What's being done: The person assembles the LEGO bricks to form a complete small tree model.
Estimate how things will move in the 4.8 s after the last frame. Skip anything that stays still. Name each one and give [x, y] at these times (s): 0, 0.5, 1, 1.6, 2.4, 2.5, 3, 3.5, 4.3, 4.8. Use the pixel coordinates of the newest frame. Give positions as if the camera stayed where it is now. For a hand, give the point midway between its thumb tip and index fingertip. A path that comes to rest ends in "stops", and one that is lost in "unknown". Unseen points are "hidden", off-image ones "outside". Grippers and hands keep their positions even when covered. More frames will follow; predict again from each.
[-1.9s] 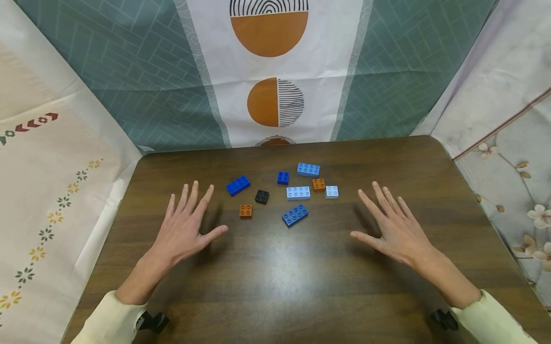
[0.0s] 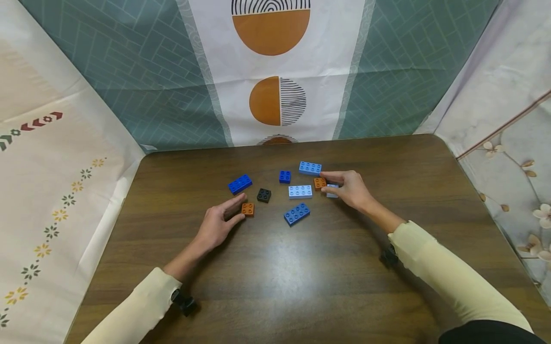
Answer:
small orange square brick: [248, 209] [248, 209] [246, 207] [262, 212] [283, 229] [285, 230] [289, 233] stops
small orange square brick: [320, 183] [319, 183] [316, 179] [303, 217] [296, 235] [296, 235] [292, 241] stops
left hand: [242, 205] [243, 207] [242, 206] [257, 211] [279, 230] [280, 232] [285, 234] stops
right hand: [319, 181] [318, 181] [315, 179] [303, 215] [293, 233] stops

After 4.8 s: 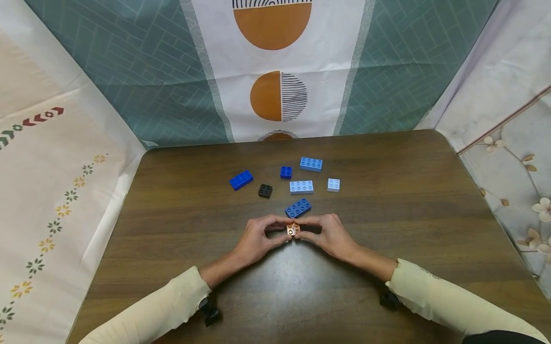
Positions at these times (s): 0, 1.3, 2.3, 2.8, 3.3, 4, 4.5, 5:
small black square brick: [265, 191] [265, 191] [266, 194] [275, 202] [291, 223] [293, 228] stops
left hand: [289, 230] [260, 189] [262, 192] [271, 202] [287, 222] [289, 229] stops

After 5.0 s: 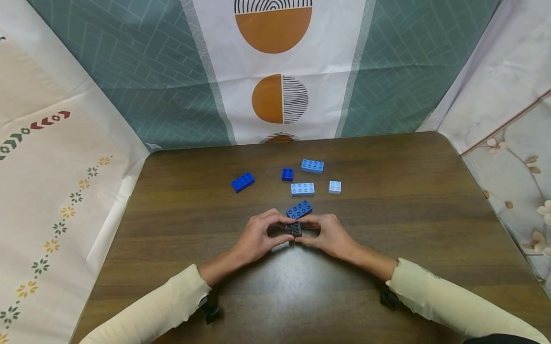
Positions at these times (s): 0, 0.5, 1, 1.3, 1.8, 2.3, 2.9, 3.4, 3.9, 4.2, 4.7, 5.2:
right hand: [292, 232] [293, 228] [295, 229] [295, 230] [294, 230] [293, 230] [298, 212] [300, 182] [298, 181] [298, 183] [297, 188] [299, 191]

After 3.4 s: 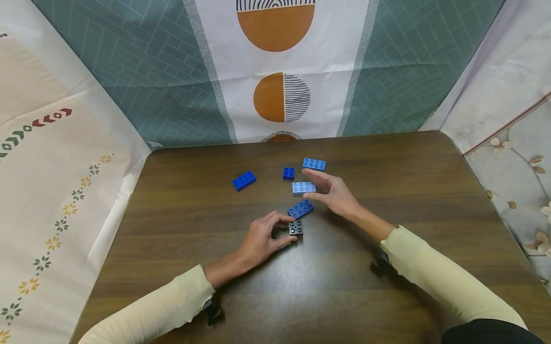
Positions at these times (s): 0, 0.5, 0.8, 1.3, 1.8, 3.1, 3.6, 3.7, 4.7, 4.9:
long pale blue brick: [304, 187] [304, 187] [304, 187] [302, 189] [304, 190] [308, 225] stops
right hand: [301, 182] [300, 180] [299, 182] [299, 187] [300, 190] [305, 225] stops

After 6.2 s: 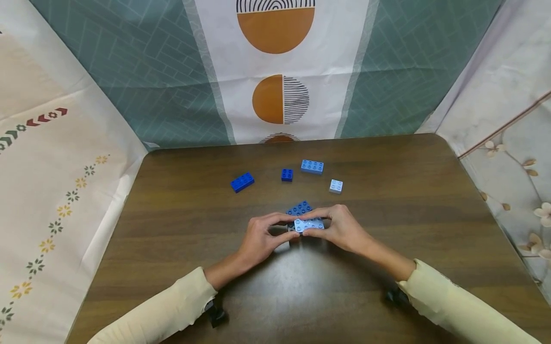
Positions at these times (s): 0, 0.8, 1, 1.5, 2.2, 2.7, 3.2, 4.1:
long dark blue brick: [243, 182] [243, 182] [243, 182] [243, 182] [243, 182] [243, 182] [244, 182] [260, 198]
left hand: [295, 228] [289, 229] [290, 229] [290, 230] [283, 217] [244, 175] [241, 180] [259, 198]

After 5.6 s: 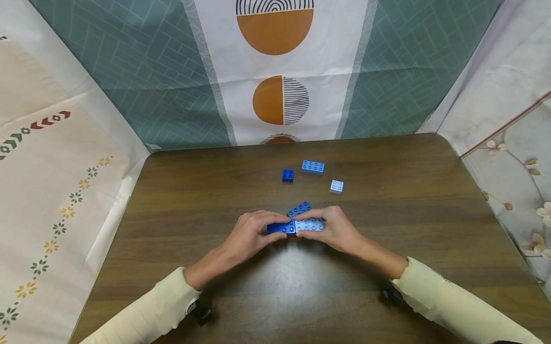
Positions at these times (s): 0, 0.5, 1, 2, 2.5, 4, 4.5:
left hand: [286, 229] [287, 229] [287, 228] [289, 228] [289, 228] [287, 209] [293, 212]

